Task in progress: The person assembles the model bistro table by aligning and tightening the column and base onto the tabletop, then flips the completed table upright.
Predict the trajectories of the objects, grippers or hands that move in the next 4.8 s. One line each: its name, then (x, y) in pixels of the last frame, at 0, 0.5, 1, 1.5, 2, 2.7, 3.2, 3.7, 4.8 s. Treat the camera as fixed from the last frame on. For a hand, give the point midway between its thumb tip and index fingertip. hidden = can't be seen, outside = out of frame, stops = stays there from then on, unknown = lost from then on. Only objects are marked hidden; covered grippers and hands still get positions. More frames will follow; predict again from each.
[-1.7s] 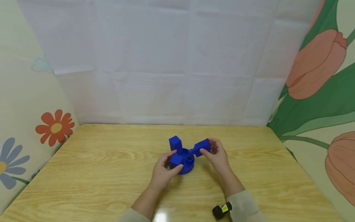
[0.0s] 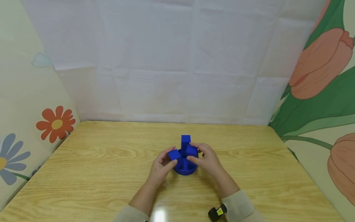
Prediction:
right hand: (177, 149) (180, 148) (178, 147) (182, 146) (188, 147) (188, 148) (192, 150) (190, 153) (188, 156)

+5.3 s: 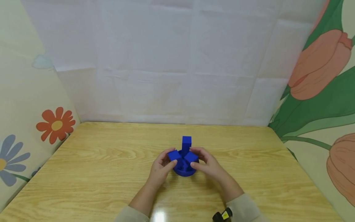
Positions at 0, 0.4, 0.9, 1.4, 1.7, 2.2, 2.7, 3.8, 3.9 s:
right hand: (179, 154) (177, 153) (178, 151) (177, 150) (178, 150) (182, 150) (184, 150) (188, 154) (187, 155)

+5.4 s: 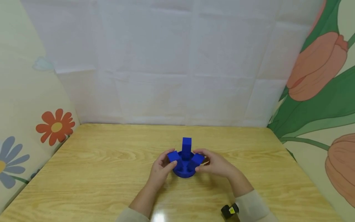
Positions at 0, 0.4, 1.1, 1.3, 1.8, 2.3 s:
blue round model tabletop with two legs: (185, 165) (185, 165) (178, 158) (177, 156) (175, 153) (183, 150)
blue square screw-in table leg: (196, 162) (196, 161) (198, 160) (196, 161) (189, 163) (179, 170)
left hand: (165, 155) (165, 155) (165, 154) (165, 155) (162, 151) (168, 146)
right hand: (182, 159) (182, 160) (187, 157) (185, 157) (192, 144) (176, 144)

